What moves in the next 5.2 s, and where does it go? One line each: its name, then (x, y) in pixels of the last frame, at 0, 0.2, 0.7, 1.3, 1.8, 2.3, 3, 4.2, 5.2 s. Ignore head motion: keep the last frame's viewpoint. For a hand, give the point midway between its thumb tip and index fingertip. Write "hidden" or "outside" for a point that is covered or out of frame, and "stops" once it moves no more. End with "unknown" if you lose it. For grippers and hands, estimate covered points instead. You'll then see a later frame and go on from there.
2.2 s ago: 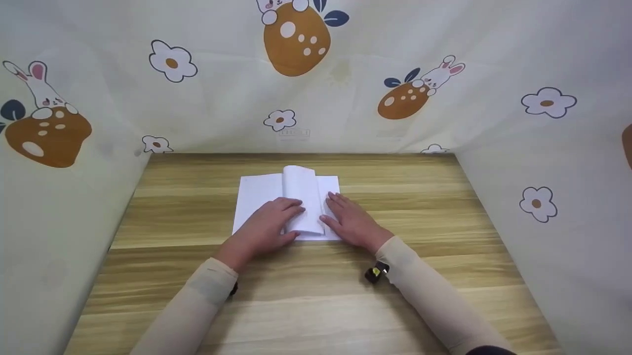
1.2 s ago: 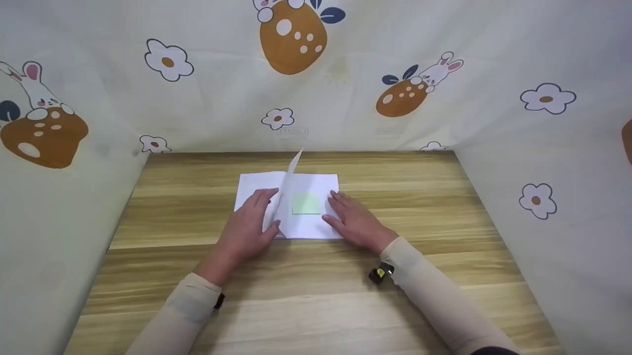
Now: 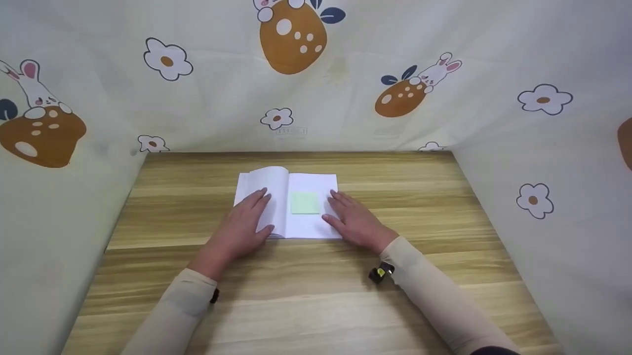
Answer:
light green sticky note: (305, 203) (305, 203) (305, 203) (305, 203) (305, 203) (305, 203) (295, 203) (296, 198) (304, 188)

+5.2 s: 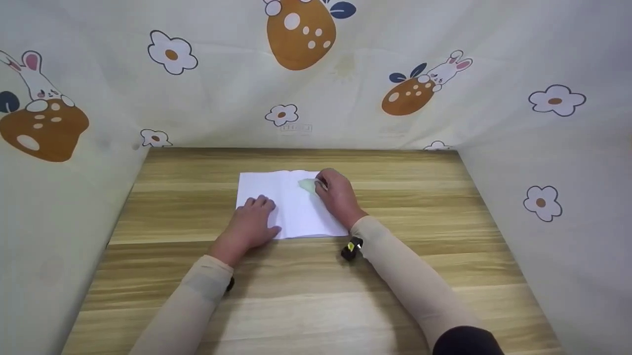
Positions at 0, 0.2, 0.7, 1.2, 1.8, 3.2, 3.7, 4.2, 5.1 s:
light green sticky note: (309, 186) (312, 186) (318, 184) (329, 179) (351, 175) (375, 183) (376, 193) stops
right hand: (312, 184) (315, 183) (322, 180) (333, 175) (355, 175) (380, 185) (367, 201) (362, 200) (365, 195)

